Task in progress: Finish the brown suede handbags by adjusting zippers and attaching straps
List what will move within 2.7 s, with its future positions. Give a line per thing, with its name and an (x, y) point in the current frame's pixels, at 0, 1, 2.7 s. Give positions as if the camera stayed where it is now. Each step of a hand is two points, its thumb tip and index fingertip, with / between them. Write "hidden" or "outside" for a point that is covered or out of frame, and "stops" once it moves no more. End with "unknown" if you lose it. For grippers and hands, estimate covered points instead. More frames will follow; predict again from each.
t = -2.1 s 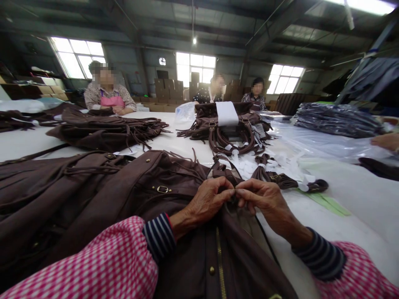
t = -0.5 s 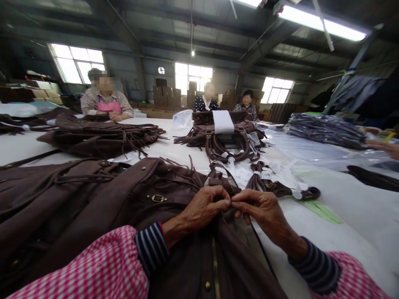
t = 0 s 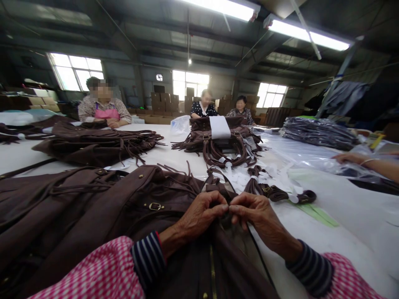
brown suede handbag: (195, 253) (195, 256) (196, 245)

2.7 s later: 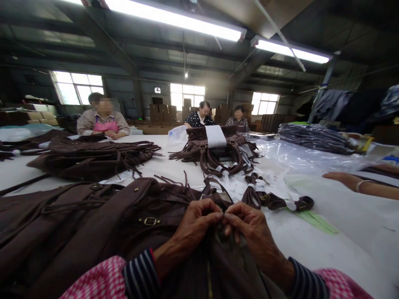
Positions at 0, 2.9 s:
brown suede handbag: (192, 262) (196, 272)
left hand: (224, 216)/(221, 219) (225, 226)/(225, 225)
right hand: (225, 214)/(226, 220) (226, 219)/(231, 232)

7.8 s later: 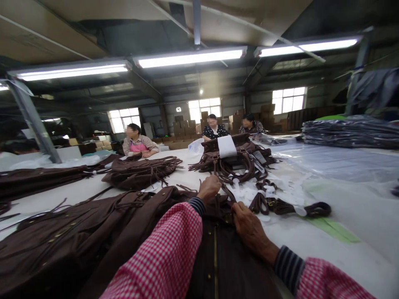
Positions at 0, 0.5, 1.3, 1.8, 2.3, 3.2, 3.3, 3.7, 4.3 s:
brown suede handbag: (204, 253) (217, 250) (215, 248) (210, 250) (204, 256) (216, 244) (218, 246) (208, 271) (191, 268)
left hand: (221, 184)/(220, 186) (227, 180)/(226, 185) (223, 166)/(223, 174) (216, 171)/(218, 177) (217, 172)/(218, 178) (226, 189)/(229, 189) (227, 188)/(228, 188) (246, 222)/(244, 210) (265, 293)/(262, 264)
right hand: (238, 214)/(232, 216) (237, 214)/(233, 216) (229, 171)/(225, 172) (251, 198)/(245, 204) (261, 242)/(267, 247) (269, 260)/(268, 255) (272, 263)/(270, 258) (271, 249)/(268, 250) (272, 253)/(270, 256)

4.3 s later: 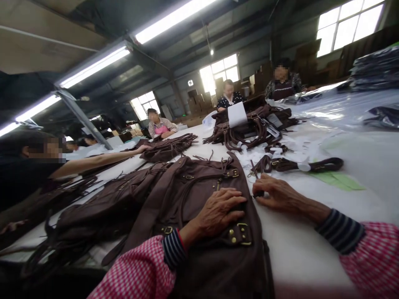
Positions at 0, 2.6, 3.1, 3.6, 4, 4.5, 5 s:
brown suede handbag: (196, 203) (200, 203) (197, 211) (200, 196) (207, 197) (212, 201) (216, 196)
left hand: (244, 217)/(248, 202) (198, 247)/(206, 241) unknown
right hand: (260, 198)/(259, 199) (241, 229)/(246, 215) (261, 208)/(258, 211) (258, 203)/(253, 202) (256, 200)/(253, 201) (230, 173)/(229, 166) (230, 187)/(223, 179)

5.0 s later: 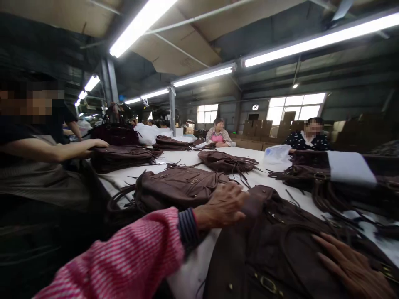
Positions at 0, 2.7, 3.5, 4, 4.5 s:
brown suede handbag: (181, 184) (270, 247) (271, 249) (260, 244) (273, 251)
left hand: (244, 217)/(248, 198) (244, 209)/(237, 200) (235, 204)/(231, 193) (234, 191)/(235, 182) (373, 236)/(351, 227)
right hand: (327, 266)/(311, 243) outside outside outside outside

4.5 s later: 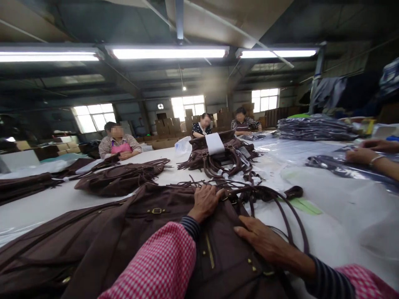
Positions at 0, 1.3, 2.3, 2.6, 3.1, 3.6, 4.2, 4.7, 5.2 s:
brown suede handbag: (190, 245) (192, 240) (195, 235) (195, 237) (194, 239) (193, 239) (194, 236) (195, 232) (196, 232)
left hand: (225, 188)/(219, 188) (213, 172)/(211, 178) (210, 166)/(206, 171) (215, 170)/(212, 177) (205, 169)/(206, 176) (207, 163)/(208, 169) (193, 161)/(198, 169) (191, 163)/(200, 171) (220, 185)/(217, 179)
right hand: (240, 232)/(235, 231) (214, 188)/(211, 195) (216, 178)/(214, 177) (219, 176)/(215, 175) (240, 196)/(232, 197) (239, 197)/(238, 201) (203, 167)/(200, 167) (220, 177)/(220, 180) (233, 197)/(235, 201)

